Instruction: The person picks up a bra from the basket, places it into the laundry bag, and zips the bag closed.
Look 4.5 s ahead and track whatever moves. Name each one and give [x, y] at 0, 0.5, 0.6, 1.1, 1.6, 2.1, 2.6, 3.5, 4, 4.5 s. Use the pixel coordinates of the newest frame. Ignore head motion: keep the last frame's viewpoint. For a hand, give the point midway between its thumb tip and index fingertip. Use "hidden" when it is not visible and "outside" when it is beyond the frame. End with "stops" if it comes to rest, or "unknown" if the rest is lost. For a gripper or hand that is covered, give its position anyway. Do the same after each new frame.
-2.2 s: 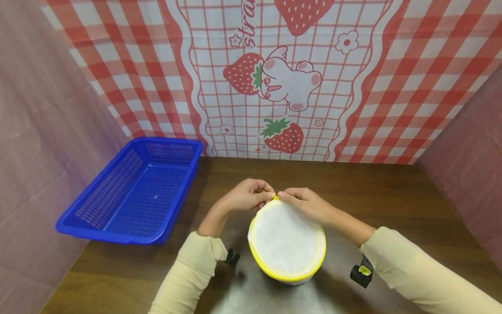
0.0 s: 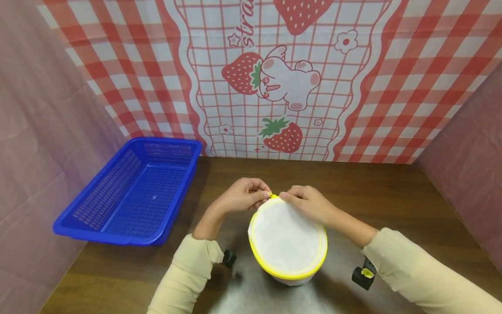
white mesh laundry bag with yellow zipper rim: [288, 240] [289, 236] [290, 236] [289, 233] [288, 233] [289, 234] [289, 235] [289, 229] stops
left hand: [275, 195] [276, 192] [276, 191] [276, 187] [277, 185] [278, 187] [278, 187] stops

